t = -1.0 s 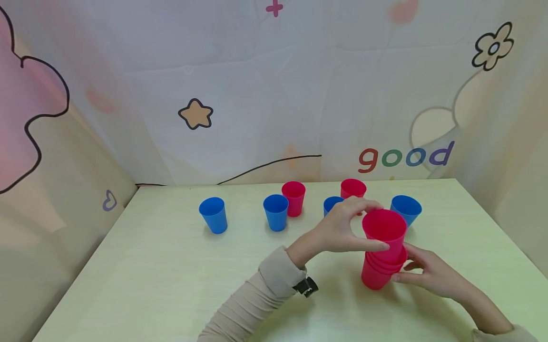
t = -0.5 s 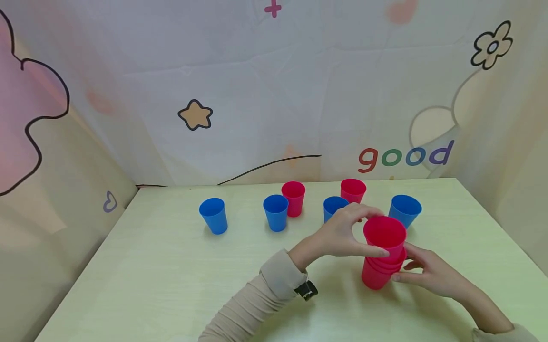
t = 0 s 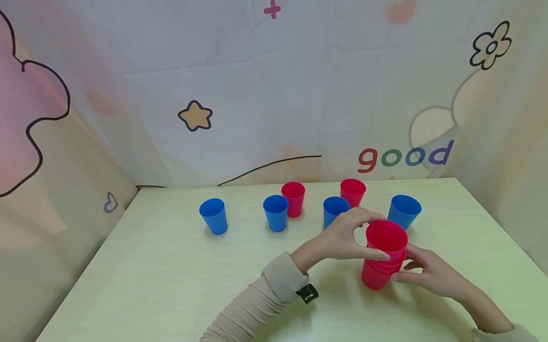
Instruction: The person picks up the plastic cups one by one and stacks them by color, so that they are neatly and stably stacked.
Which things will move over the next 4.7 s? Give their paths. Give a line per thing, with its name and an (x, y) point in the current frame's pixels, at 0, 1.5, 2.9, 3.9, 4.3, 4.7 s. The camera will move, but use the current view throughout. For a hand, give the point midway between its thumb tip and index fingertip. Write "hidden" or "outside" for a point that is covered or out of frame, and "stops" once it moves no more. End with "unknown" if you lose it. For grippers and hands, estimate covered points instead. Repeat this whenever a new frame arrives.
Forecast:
left hand: (381, 233) (373, 232) (311, 208) (294, 182) (295, 180) (295, 184)

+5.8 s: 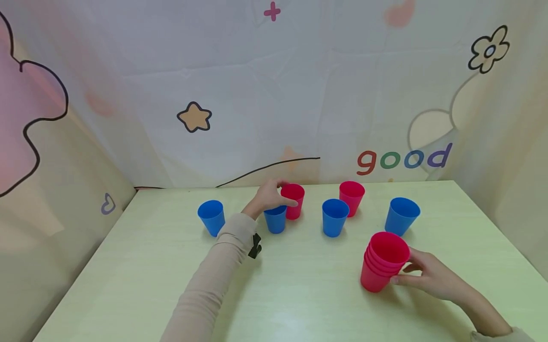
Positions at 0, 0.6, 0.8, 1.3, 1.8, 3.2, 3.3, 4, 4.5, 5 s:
red plastic cup: (293, 200) (295, 194) (296, 191) (299, 187) (299, 188) (322, 197) (325, 196) (347, 198) (370, 206) (385, 216)
left hand: (295, 191) (297, 185) (297, 183) (300, 179) (299, 179) (321, 186) (324, 187) (344, 189) (362, 195) (378, 204)

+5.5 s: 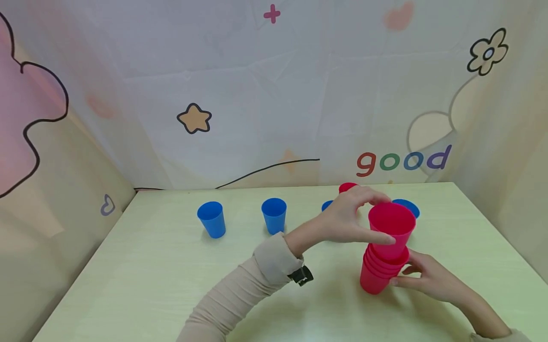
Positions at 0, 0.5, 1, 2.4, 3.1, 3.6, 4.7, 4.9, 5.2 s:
red plastic cup: (390, 229) (389, 240) (386, 246) stops
left hand: (385, 216) (386, 230) (384, 237) (351, 187) (352, 185) (348, 190) (349, 186) (349, 185) (350, 181)

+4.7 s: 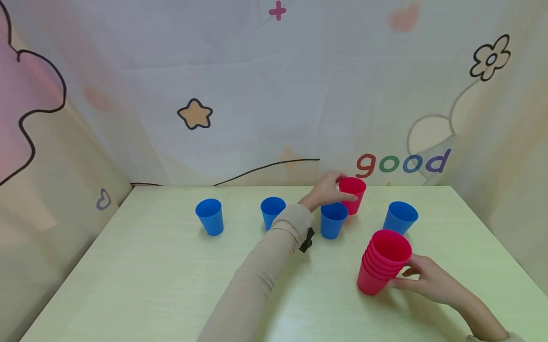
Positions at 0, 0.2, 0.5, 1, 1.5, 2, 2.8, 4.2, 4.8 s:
red plastic cup: (352, 195) (352, 193) (352, 190) (354, 185) (361, 185) (372, 190) (389, 203) (395, 237) (392, 246)
left hand: (349, 187) (349, 186) (350, 182) (352, 179) (357, 176) (366, 180) (380, 191) (389, 226) (386, 238)

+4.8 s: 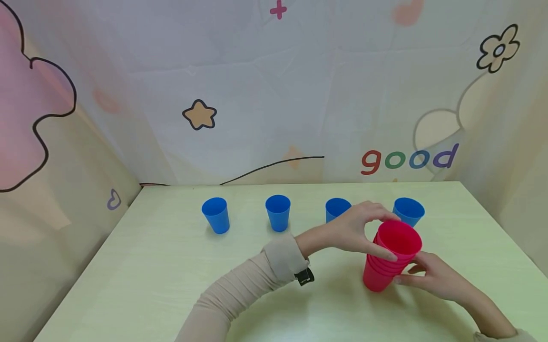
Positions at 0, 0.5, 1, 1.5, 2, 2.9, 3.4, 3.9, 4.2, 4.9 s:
left hand: (391, 234) (389, 231) (351, 223) (298, 220) (260, 217) (220, 201) stops
right hand: (387, 259) (387, 258) (387, 260) (387, 260) (387, 260) (387, 259) (387, 260) (394, 253) (407, 234) (417, 205)

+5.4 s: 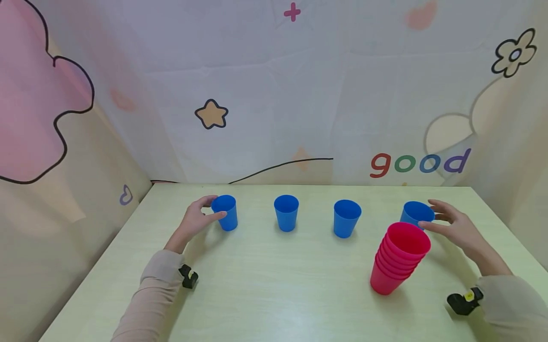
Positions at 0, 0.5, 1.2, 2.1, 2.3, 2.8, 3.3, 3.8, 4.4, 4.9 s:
blue plastic cup: (225, 213) (225, 213) (224, 213) (224, 213) (223, 214) (226, 215) (228, 217) (230, 218) (231, 219) (239, 231)
blue plastic cup: (417, 215) (417, 214) (418, 210) (414, 200) (412, 196) (406, 185) (395, 178) (367, 174) (330, 179) (315, 192)
right hand: (418, 208) (413, 207) (417, 201) (417, 189) (415, 186) (409, 176) (399, 168) (369, 165) (334, 170) (320, 182)

